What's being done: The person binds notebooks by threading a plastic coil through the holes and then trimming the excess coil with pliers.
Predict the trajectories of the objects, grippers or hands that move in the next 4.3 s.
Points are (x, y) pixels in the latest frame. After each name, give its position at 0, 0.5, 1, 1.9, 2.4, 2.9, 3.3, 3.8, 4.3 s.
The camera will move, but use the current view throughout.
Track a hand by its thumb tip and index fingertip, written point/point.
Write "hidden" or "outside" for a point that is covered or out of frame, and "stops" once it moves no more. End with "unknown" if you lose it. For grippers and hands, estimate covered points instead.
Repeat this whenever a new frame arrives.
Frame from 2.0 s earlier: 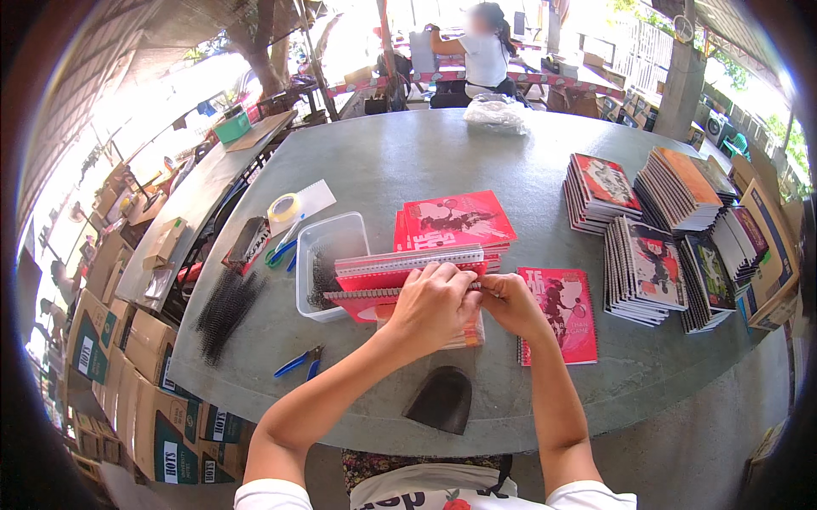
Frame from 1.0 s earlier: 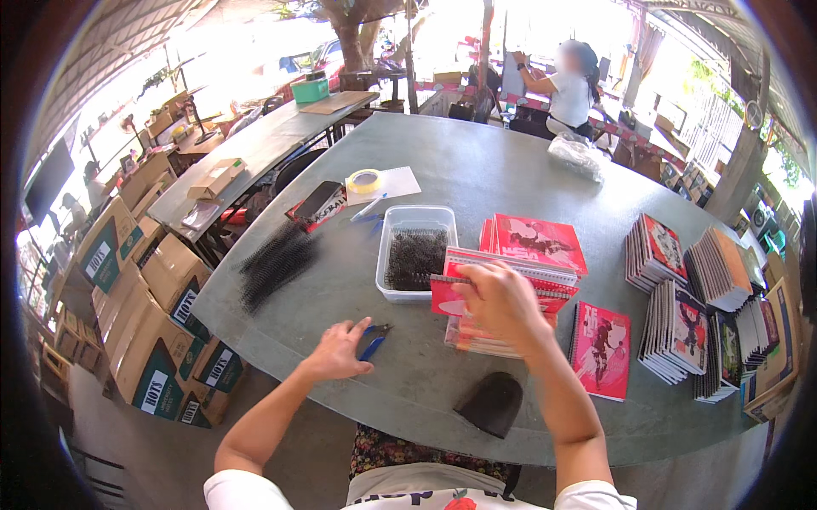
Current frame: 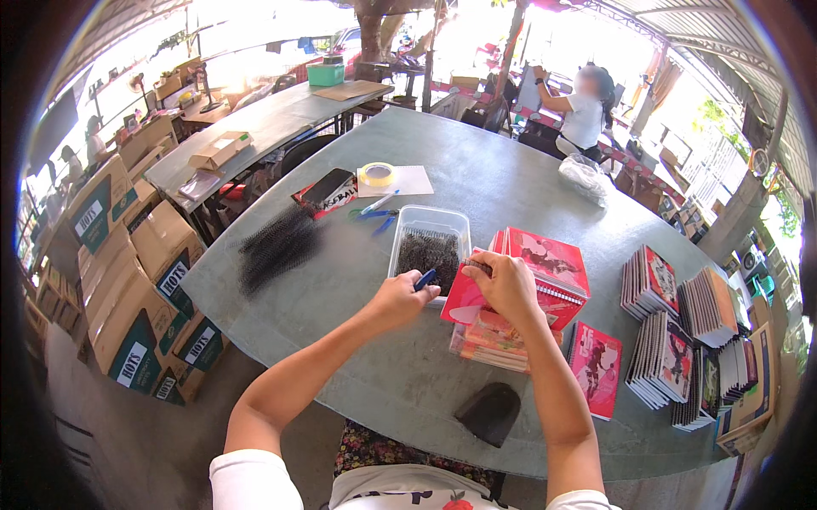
blue-handled pliers: (425, 280) (431, 295) (401, 310) (385, 327) (352, 323) stops
red notebook: (488, 300) (485, 304) (574, 299) (590, 374) (598, 362) stops
red notebook: (551, 307) (551, 307) (551, 307) (551, 307) (551, 307) (551, 307) (551, 307) (551, 307) (521, 307)
black plastic coil: hidden hidden hidden hidden hidden (275, 233) (260, 225) (352, 291) (385, 294)
left hand: (434, 289)/(420, 291) (438, 289)/(441, 294) (389, 307)/(389, 311) (362, 335)/(349, 305) (262, 280)/(260, 278) (261, 243)/(257, 243) (268, 232)/(263, 213) (375, 286)/(382, 282) (404, 304)/(407, 287)
right hand: (463, 270)/(471, 266) (465, 266)/(475, 268) (621, 318)/(618, 299) (615, 383)/(619, 375) unknown

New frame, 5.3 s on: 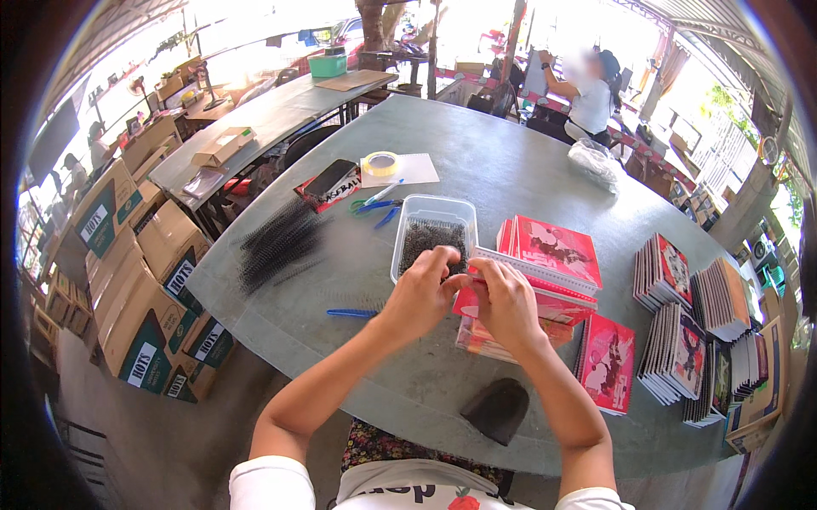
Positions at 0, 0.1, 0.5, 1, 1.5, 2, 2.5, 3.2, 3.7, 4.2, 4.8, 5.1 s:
black rubber pad: (495, 409) (495, 409) (495, 409) (497, 412) (456, 291) (480, 298) (485, 295) (527, 287) (533, 287) (547, 293) (508, 392) (508, 392)
red notebook: (521, 302) (517, 301) (514, 300) (508, 300) (504, 301) (511, 304) (516, 302) (528, 304) (536, 309) (506, 299) (509, 310) (505, 305)
black plastic coil: (415, 283) (410, 281) (422, 273) (426, 272) (379, 274) (419, 269) (459, 270) (475, 281) (499, 282) (503, 280) (515, 299) (514, 294)
left hand: (447, 276)/(447, 263) (435, 291)/(438, 277) (444, 270)/(440, 262) (491, 386)/(503, 357) (445, 291)/(451, 277) (458, 281)/(472, 264) (481, 294)/(496, 281) (516, 283)/(527, 267) (532, 301)/(547, 287) (543, 300)/(556, 284) (534, 312)/(537, 290) (538, 302)/(534, 289)
right hand: (475, 289)/(471, 265) (478, 289)/(474, 268) (467, 279)/(474, 268) (484, 280)/(486, 267) (513, 300)/(509, 288) (515, 301)/(509, 289) (547, 304)/(547, 298) (555, 299)/(545, 299) (575, 290)/(556, 298) (575, 293)/(553, 299) (549, 314)/(547, 306) (549, 319)/(546, 307)

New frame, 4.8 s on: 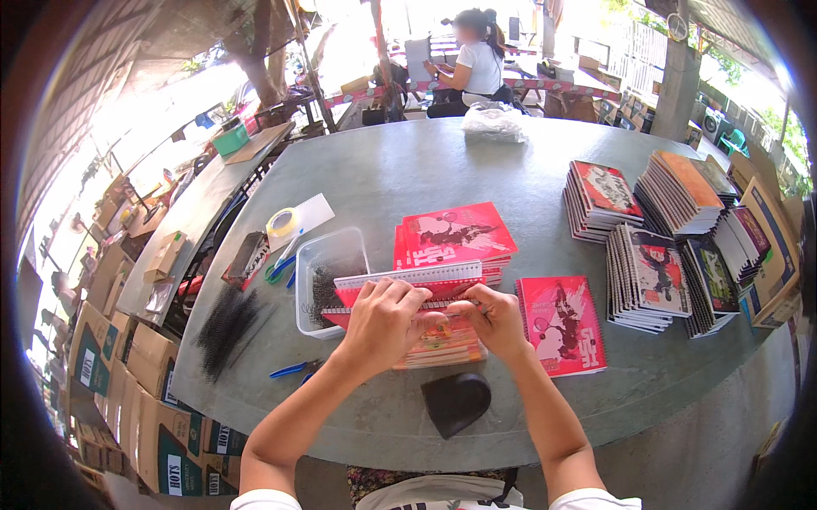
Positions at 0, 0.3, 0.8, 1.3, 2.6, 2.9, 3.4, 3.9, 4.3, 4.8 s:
blue-handled pliers: (299, 370) (299, 370) (299, 370) (299, 370) (312, 372) (322, 340) (322, 324) (314, 300) (304, 332) (321, 369)
red notebook: (415, 317) (412, 315) (393, 316) (387, 320) (368, 325) (355, 323) (359, 320) (363, 314) (365, 318) (414, 286)
black plastic coil: (408, 307) (409, 302) (398, 301) (395, 305) (381, 302) (353, 293) (359, 290) (362, 276) (360, 282) hidden
left hand: (429, 314)/(422, 292) (431, 302)/(422, 291) (465, 306)/(469, 293) (468, 309)/(473, 295) (300, 387)/(304, 364) (335, 346)/(345, 336) (341, 332)/(348, 331) (327, 310)/(315, 307) (327, 312)/(348, 322) (330, 379)/(321, 356)
right hand: (459, 306)/(454, 298) (465, 309)/(456, 299) (463, 312)/(462, 304) (467, 310)/(466, 305) (389, 302)/(406, 296) (340, 301)/(346, 294) (348, 300)/(350, 291) (351, 287)/(363, 276) (345, 287)/(361, 283) (478, 270)/(478, 254)

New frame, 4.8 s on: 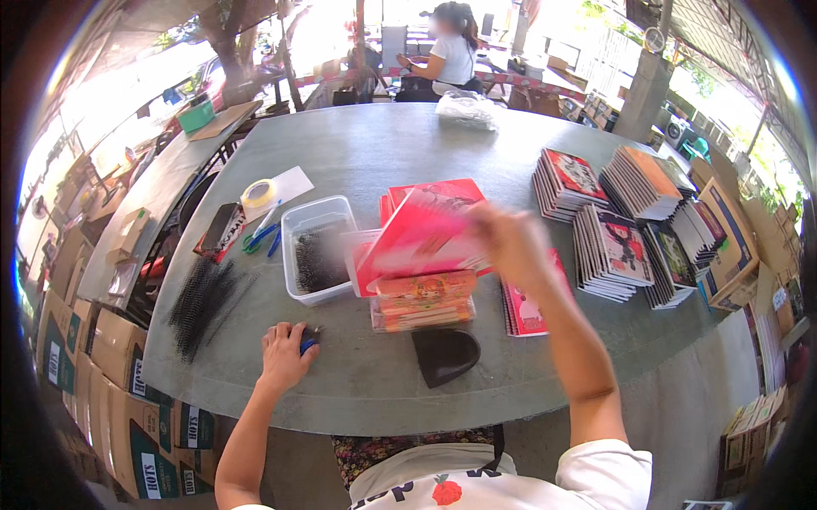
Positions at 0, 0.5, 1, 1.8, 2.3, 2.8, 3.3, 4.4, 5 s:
blue-handled pliers: (309, 338) (284, 344) stops
black rubber pad: (446, 356) (446, 356) (446, 356) (446, 356) (446, 356) (446, 356) (446, 356) (446, 356) (428, 373)
red notebook: (425, 240) (539, 292) stops
red notebook: (361, 258) (361, 258) (361, 258) (427, 266) (421, 269) (403, 268) (408, 274) (402, 268) (409, 262)
black plastic coil: hidden hidden (196, 312) (318, 277) (321, 282) (304, 285) (304, 297) (320, 277) (306, 275)
left hand: (315, 350)/(304, 327) (210, 336)/(198, 326) (182, 321)/(184, 322) (335, 277)/(332, 260) (349, 272)/(347, 269) (333, 281)/(326, 272) (342, 280)/(335, 277) (328, 291)/(319, 286) (426, 367)/(436, 326)
right hand: (474, 231)/(472, 219) (497, 288)/(509, 271) (496, 246)/(500, 232) (353, 279)/(371, 264) (357, 268)/(364, 264) (363, 267)/(352, 260) (354, 265)/(350, 263) (347, 268)/(352, 257) (394, 244)/(385, 231)

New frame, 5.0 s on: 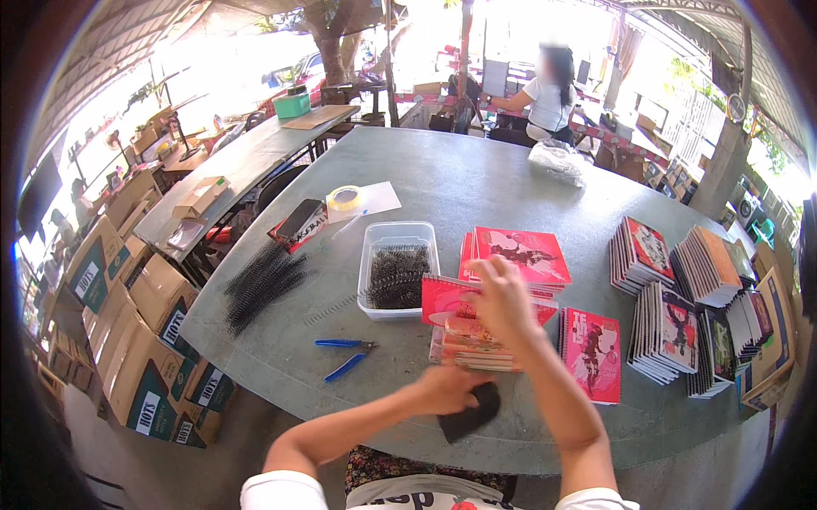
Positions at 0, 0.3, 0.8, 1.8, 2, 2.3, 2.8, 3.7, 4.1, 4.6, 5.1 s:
blue-handled pliers: (350, 353) (350, 353) (350, 353) (350, 353) (350, 353) (350, 353) (350, 353) (350, 353) (350, 353) (362, 355) (394, 307)
black rubber pad: (470, 411) (426, 320) (430, 324) (465, 337) (481, 319) (466, 352) (500, 336) (496, 403) stops
black plastic coil: (383, 291) (407, 286) (392, 282) (464, 278) (485, 287) (483, 281) (493, 279) (488, 287) (477, 295) (480, 293) (439, 278)
left hand: (469, 404)/(490, 368) (405, 302)/(407, 279) (417, 312)/(424, 294) (463, 315)/(470, 300) (463, 286)/(468, 268) (474, 324)/(483, 312) (494, 310)/(503, 299) (501, 354)/(512, 342) (537, 315)/(542, 306) (365, 364)/(372, 341) (396, 324)/(403, 319)
right hand: (474, 283)/(469, 269) (485, 305)/(484, 294) (469, 305)/(464, 296) (518, 307)/(516, 302) (516, 307)/(513, 301) (518, 304)/(515, 298) (521, 302)/(515, 298) (519, 309)/(517, 294) (526, 320)/(523, 317) (526, 303)/(546, 272) (427, 284)/(431, 277)

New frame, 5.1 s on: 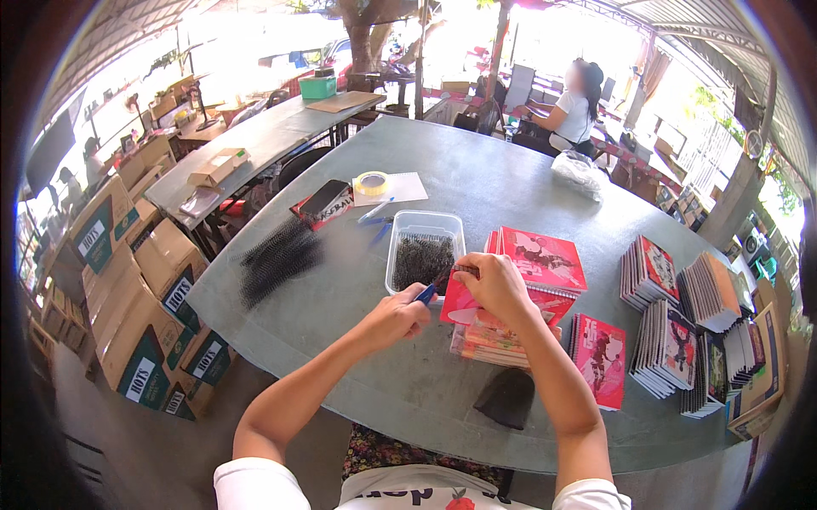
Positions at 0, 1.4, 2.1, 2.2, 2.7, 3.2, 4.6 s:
blue-handled pliers: (426, 293) (379, 305) (324, 318) (324, 319) (327, 324) (332, 322) (321, 322)
red notebook: (500, 302) (546, 299) (595, 372) stops
bunch of unbound red notebooks: (543, 259) (543, 259) (543, 259) (543, 259) (543, 260) (554, 257) (527, 302)
left hand: (421, 312)/(426, 307) (386, 316)/(383, 312) (328, 325)/(320, 302) (327, 326)/(318, 303) (332, 329)/(319, 306) (337, 327)/(323, 304) (263, 298)/(254, 288)
right hand: (455, 275)/(458, 269) (581, 301)/(571, 284) (619, 388)/(623, 378) (619, 388)/(622, 379) (504, 289)/(498, 262) (532, 283)/(527, 269) (489, 289)/(501, 256)

